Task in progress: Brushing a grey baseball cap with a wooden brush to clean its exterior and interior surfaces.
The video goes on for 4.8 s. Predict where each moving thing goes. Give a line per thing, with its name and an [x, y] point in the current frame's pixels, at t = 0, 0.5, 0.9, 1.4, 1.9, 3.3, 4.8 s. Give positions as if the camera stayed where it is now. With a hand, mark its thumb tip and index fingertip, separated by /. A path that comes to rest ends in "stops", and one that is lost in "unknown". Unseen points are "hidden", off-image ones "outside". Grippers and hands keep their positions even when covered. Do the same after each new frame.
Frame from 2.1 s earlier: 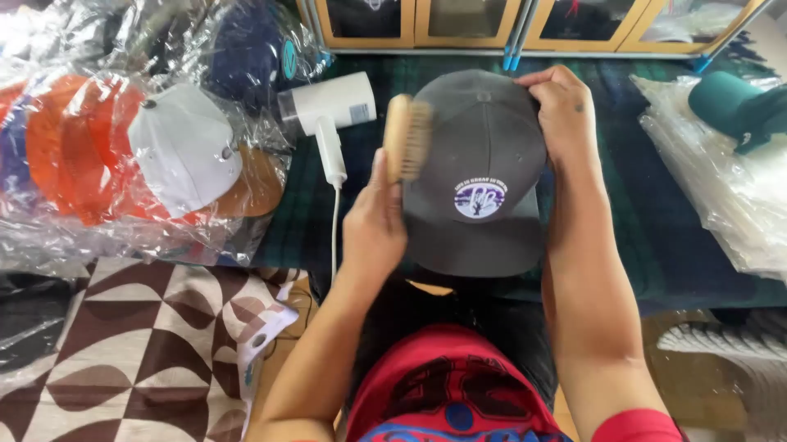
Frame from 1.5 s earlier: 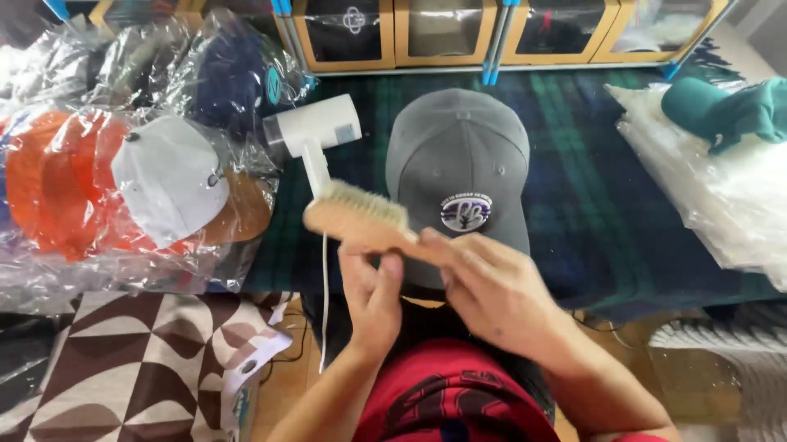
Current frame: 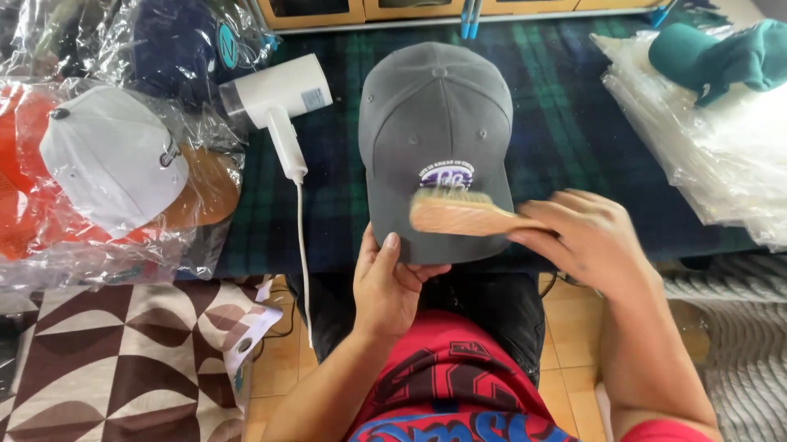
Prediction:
wooden brush: [467, 216] [476, 185] [537, 75] [523, 123] [517, 97] [499, 61] [507, 60]
left hand: [392, 237]/[396, 213] [394, 239]/[394, 215] [391, 235]/[338, 195] [369, 73]/[385, 48] [361, 81]/[387, 75] [359, 86]/[389, 86] [356, 89]/[388, 86]
right hand: [512, 234]/[522, 218] [520, 211]/[537, 194] [569, 122]/[567, 152] [534, 150]/[517, 174] [525, 108]/[518, 105] [534, 80]/[519, 75] [547, 80]/[527, 73]

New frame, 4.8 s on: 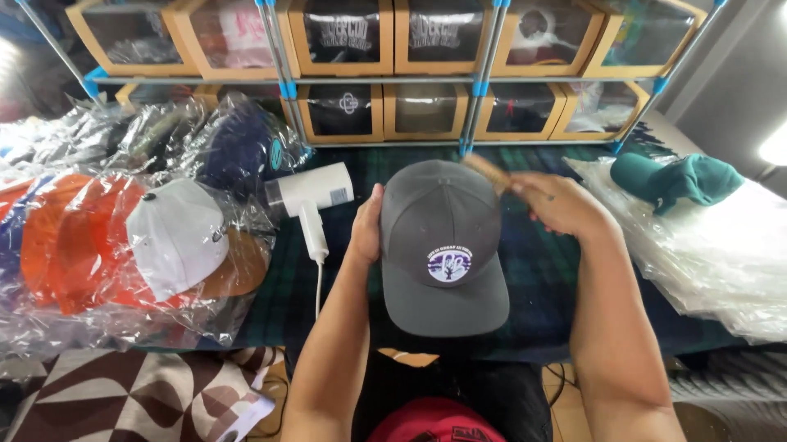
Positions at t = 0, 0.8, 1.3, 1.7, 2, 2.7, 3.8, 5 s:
wooden brush: [492, 173] [513, 202] [466, 146] [445, 140] [413, 142] [432, 133] [382, 138] [365, 198]
left hand: [378, 188]/[401, 188] [379, 185]/[402, 188] [506, 236]/[454, 168] [417, 165]/[427, 151] [390, 140]/[389, 147] [415, 124]/[399, 138] [360, 156]/[355, 161] [355, 238]/[352, 214]
right hand: [523, 188]/[508, 183] [529, 238]/[519, 225] [474, 221]/[496, 192] [433, 235]/[433, 220] [433, 242]/[430, 225] [449, 231]/[447, 224] [463, 170]/[456, 161] [449, 162]/[438, 159]

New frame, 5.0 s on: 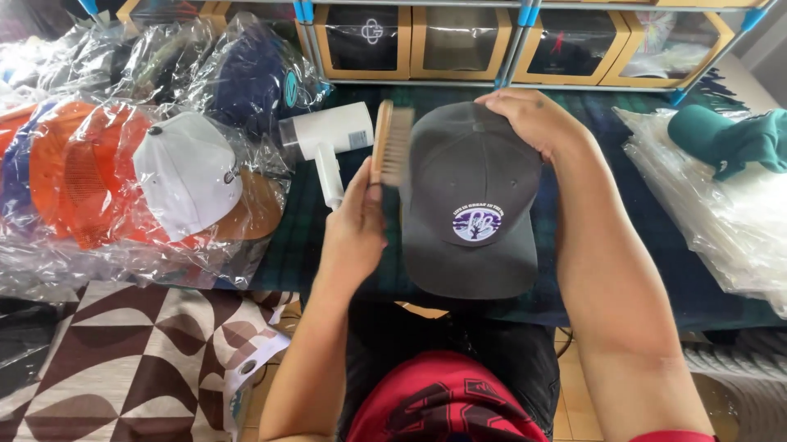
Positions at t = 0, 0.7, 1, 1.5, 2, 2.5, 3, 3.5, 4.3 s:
wooden brush: [387, 147] [384, 174] [484, 131] [385, 163] [453, 86] [495, 103] [400, 151] [415, 104] [427, 122]
left hand: [373, 192]/[372, 164] [369, 208]/[368, 179] [438, 160]/[459, 136] [361, 189]/[368, 176] [420, 99]/[432, 99] [453, 98]/[466, 98] [384, 151]/[381, 164] [391, 132]/[400, 120] [450, 179]/[436, 164]
right hand: [486, 108]/[473, 104] [499, 110]/[474, 104] [494, 101]/[490, 97] [492, 103]/[488, 109] [512, 96]/[510, 89] [548, 112]/[542, 105] [522, 134]/[517, 132] [509, 116]/[498, 107] [469, 184]/[468, 130]

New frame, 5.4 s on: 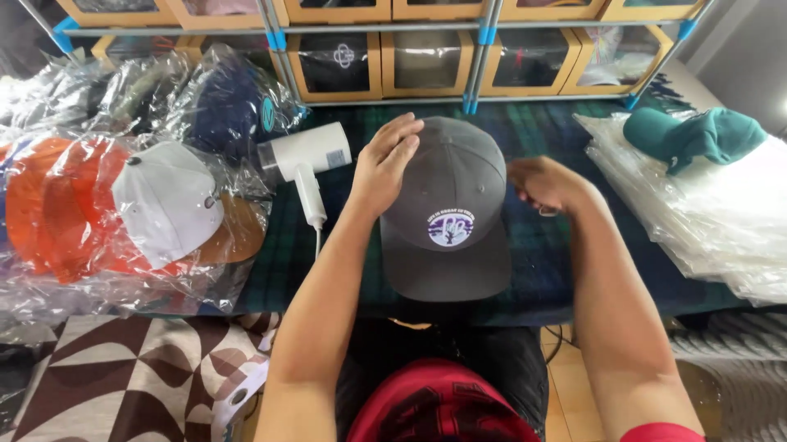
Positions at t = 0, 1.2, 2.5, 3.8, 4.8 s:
wooden brush: [510, 173] [521, 265] [521, 150] [502, 149] [501, 128]
grey baseball cap: [444, 207] [437, 215] [439, 214] [446, 215] [448, 191]
left hand: [415, 141]/[423, 125] [444, 129]/[455, 127] [446, 127]/[459, 128] [432, 116]/[442, 119] [406, 99]/[429, 113]
right hand: [510, 173]/[508, 189] [556, 283]/[548, 267] [537, 183]/[542, 177] [530, 176]/[525, 173] [531, 149]/[529, 151]

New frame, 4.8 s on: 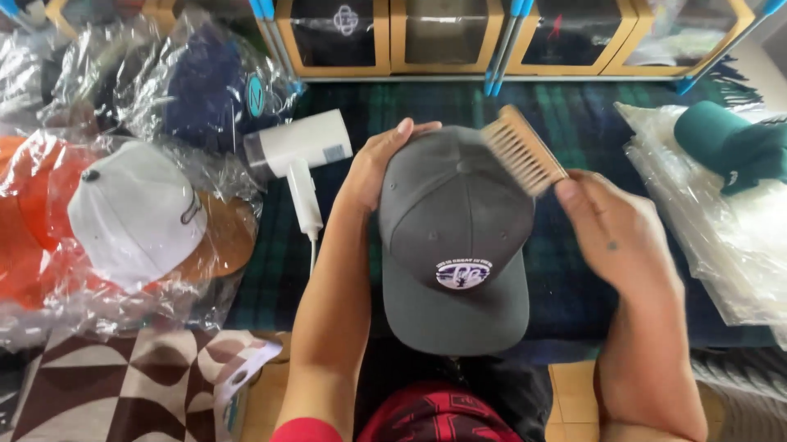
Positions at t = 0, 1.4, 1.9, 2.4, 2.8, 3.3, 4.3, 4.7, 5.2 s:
wooden brush: [529, 153] [557, 230] [565, 210] [522, 187] [467, 157] [404, 113] [497, 143] [378, 155] [361, 202]
left hand: [411, 120]/[440, 128] [402, 121]/[431, 128] [401, 127]/[424, 138] [370, 188]/[383, 183] [518, 216]/[496, 168] [381, 146]/[379, 103] [459, 156]/[481, 122] [371, 171]/[373, 162] [358, 235]/[346, 204]
right hand: [564, 189]/[560, 183] [574, 267]/[558, 268] [582, 253]/[573, 255] [524, 213]/[532, 233] [495, 215]/[507, 189] [497, 123]/[480, 131] [504, 158]/[502, 156] [491, 168]/[489, 167] [484, 170]/[480, 170]

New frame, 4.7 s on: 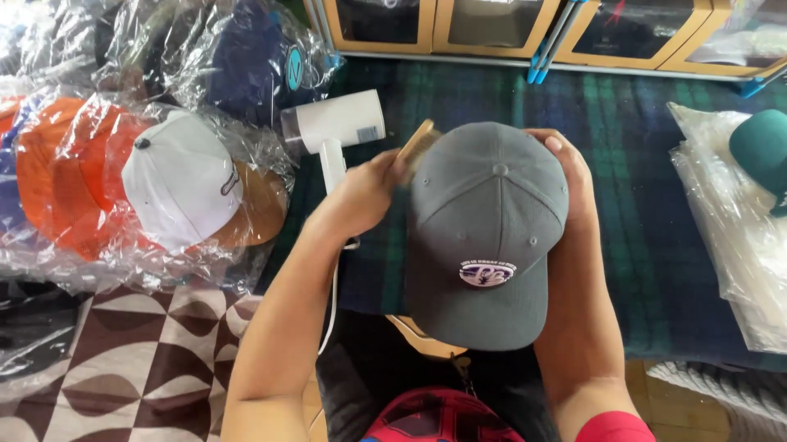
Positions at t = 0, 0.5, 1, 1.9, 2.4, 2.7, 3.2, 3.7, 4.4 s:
wooden brush: [414, 150] [394, 196] [420, 163] [405, 177] [558, 60] [475, 166] [525, 135] [526, 124] [576, 185]
left hand: [406, 166]/[408, 155] [388, 229]/[378, 196] [400, 205]/[396, 161] [391, 185]/[394, 203] [547, 139]/[515, 152] [421, 196]/[416, 180] [432, 157]/[428, 149] [440, 136]/[459, 137] [440, 138]/[457, 141]
right hand: [525, 165]/[523, 163] [518, 168]/[513, 167] [518, 156]/[510, 157] [551, 134]/[519, 137] [517, 191]/[566, 113] [538, 212]/[514, 178] [558, 151]/[542, 151] [563, 140]/[547, 143] [590, 221]/[580, 206]

